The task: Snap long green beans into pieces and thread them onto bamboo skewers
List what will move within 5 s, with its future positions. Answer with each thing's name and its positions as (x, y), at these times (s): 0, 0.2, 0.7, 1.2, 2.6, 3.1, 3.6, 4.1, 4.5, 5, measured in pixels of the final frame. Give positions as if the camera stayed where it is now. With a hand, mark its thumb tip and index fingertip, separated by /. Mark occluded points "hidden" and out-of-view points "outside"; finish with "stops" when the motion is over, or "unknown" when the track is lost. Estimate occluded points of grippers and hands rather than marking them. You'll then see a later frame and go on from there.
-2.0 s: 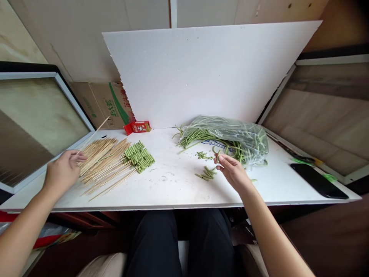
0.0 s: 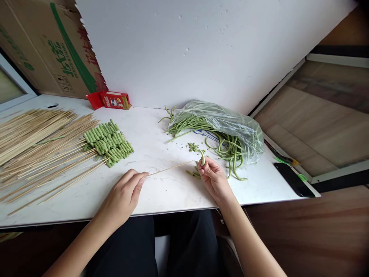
bamboo skewer: (165, 170) (166, 170) (166, 171) (166, 170) (168, 173) (168, 176) (178, 182) (173, 177) (173, 183) (175, 182)
curved green bean piece: (202, 158) (203, 158) (196, 159) (196, 159) (196, 165) (188, 168) (173, 179) (169, 177) (174, 179) (178, 178)
left hand: (143, 181)/(150, 174) (143, 181)/(150, 174) (144, 182)/(151, 174) (144, 182)/(151, 173) (144, 183)/(152, 174) (145, 186)/(154, 174) (153, 192)/(162, 179) (150, 187)/(157, 180) (155, 191)/(162, 183) (154, 191)/(161, 185)
right hand: (204, 164)/(201, 161) (205, 164)/(201, 162) (201, 164)/(198, 160) (199, 164)/(197, 160) (199, 165)/(197, 168) (190, 169)/(190, 173) (172, 185)/(175, 185) (185, 173)/(181, 175) (172, 186)/(175, 186) (175, 185)/(179, 185)

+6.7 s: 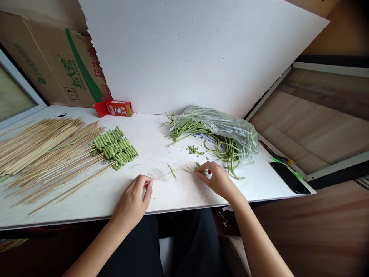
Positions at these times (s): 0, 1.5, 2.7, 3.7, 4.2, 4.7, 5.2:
bamboo skewer: (167, 174) (167, 173) (167, 174) (171, 179) (169, 178) (168, 175) (162, 167)
curved green bean piece: (172, 171) (171, 171) (172, 171) (176, 174) (174, 173) (172, 172) (166, 164)
green bean piece: (199, 166) (197, 160) (195, 160) (178, 172) (176, 172) (176, 172) (167, 162)
left hand: (152, 184)/(151, 183) (150, 184)/(150, 184) (151, 185)/(152, 186) (154, 189)/(158, 189) (152, 188)/(156, 187) (151, 186)/(153, 183) (147, 180)/(148, 180)
right hand: (198, 173)/(198, 174) (199, 163)/(197, 165) (198, 163)/(197, 164) (179, 176)/(181, 179) (179, 175)/(180, 178) (199, 177)/(200, 176) (197, 171)/(199, 173)

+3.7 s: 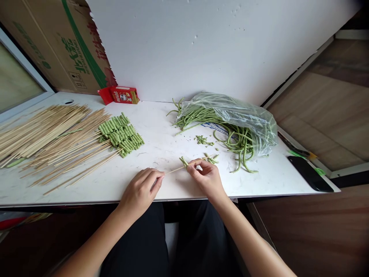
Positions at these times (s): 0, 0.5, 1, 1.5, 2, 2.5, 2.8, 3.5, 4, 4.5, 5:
bamboo skewer: (178, 168) (176, 168) (175, 165) (169, 156) (170, 157) (174, 162) (175, 163) (174, 163) (174, 164) stops
curved green bean piece: (183, 164) (181, 163) (180, 162) (173, 153) (174, 155) (178, 161) (178, 161) (177, 162) (177, 163) stops
green bean piece: (186, 162) (184, 162) (183, 162) (174, 151) (176, 154) (180, 159) (181, 161) (180, 161) stops
left hand: (161, 178)/(164, 178) (159, 177)/(162, 176) (157, 174)/(159, 172) (154, 169)/(154, 169) (154, 168)/(155, 168) (155, 171)/(159, 172) (155, 171)/(160, 172) (154, 172)/(158, 172) (154, 171)/(158, 173) stops
right hand: (187, 166)/(188, 169) (187, 165)/(188, 168) (208, 168)/(208, 167) (206, 161)/(207, 164) (206, 154)/(206, 152) (210, 150)/(205, 151) (210, 151)/(203, 151) (208, 152)/(203, 152) (205, 154)/(202, 155) stops

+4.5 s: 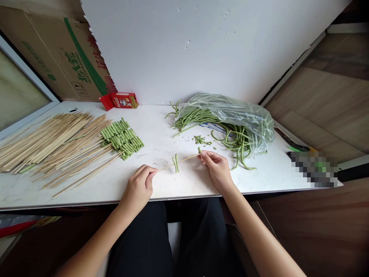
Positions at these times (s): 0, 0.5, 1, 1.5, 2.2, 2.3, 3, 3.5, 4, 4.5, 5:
green bean piece: (200, 152) (200, 153) (190, 158) (181, 164) stops
right hand: (201, 153)/(199, 157) (201, 154)/(199, 154) (191, 159)/(192, 164) (181, 166)/(182, 168) (206, 162)/(207, 161) (203, 161)/(204, 160) (204, 152)/(200, 152) (204, 152)/(200, 153) stops

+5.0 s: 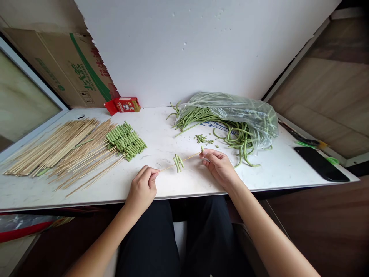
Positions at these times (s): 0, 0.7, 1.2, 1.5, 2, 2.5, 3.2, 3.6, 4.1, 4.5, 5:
green bean piece: (202, 152) (201, 153) (198, 154) (187, 163) stops
green bean piece: hidden hidden hidden hidden (210, 155) (209, 154) (208, 151) (206, 151) stops
right hand: (204, 152)/(203, 153) (202, 153)/(201, 154) (198, 156)/(198, 157) (186, 166)/(187, 164) (212, 147)/(209, 146) (211, 160)/(213, 159) (207, 152)/(206, 152) (207, 153)/(204, 153) stops

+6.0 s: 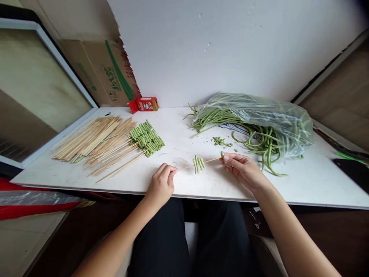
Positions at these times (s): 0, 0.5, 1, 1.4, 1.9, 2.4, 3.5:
green bean piece: (223, 155) (222, 155) (224, 155) (222, 155) (223, 154) (223, 155) (202, 164)

